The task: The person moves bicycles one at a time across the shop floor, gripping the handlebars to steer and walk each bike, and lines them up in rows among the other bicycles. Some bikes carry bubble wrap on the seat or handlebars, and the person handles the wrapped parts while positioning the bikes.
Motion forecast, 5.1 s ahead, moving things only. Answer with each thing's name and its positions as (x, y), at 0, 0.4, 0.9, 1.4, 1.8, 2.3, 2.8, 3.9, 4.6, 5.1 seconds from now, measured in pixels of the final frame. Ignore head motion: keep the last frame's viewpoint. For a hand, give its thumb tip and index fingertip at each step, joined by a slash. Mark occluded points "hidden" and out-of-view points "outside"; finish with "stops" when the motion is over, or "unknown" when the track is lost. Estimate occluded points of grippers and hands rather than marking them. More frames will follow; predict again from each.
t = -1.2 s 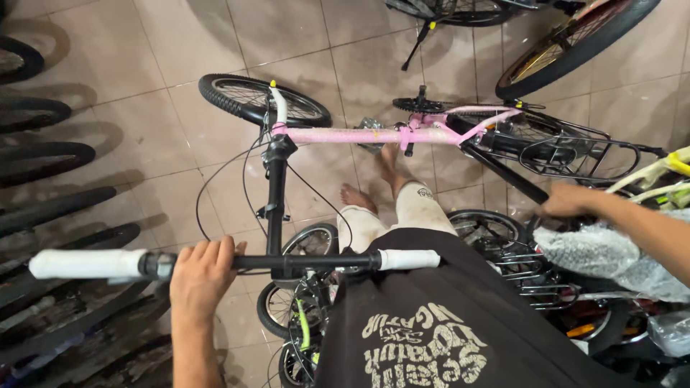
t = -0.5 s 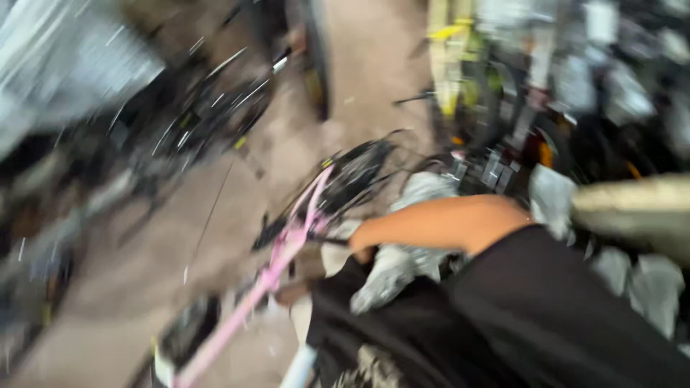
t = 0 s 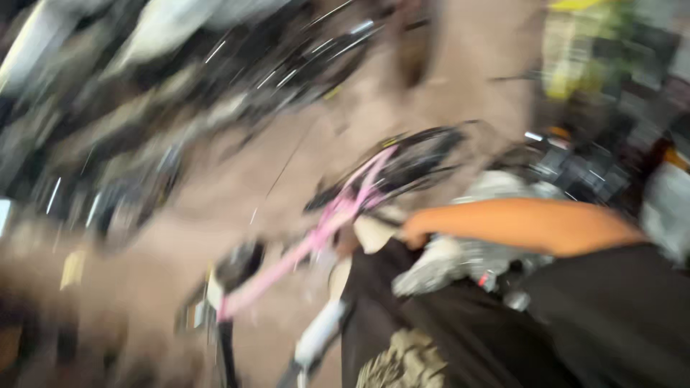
pink folding bicycle: (302, 251) (281, 248) (231, 213) (194, 197) (199, 191) (202, 205) (186, 202) (153, 148) (134, 168) (133, 168)
right hand: (414, 243)/(417, 237) (436, 209)/(438, 204) (408, 171)/(412, 155) (383, 157)/(388, 141) (382, 148)/(392, 135) (377, 173)/(383, 158) (381, 145)/(392, 132) (324, 65)/(337, 57) (295, 65)/(311, 60) (272, 76)/(290, 77)

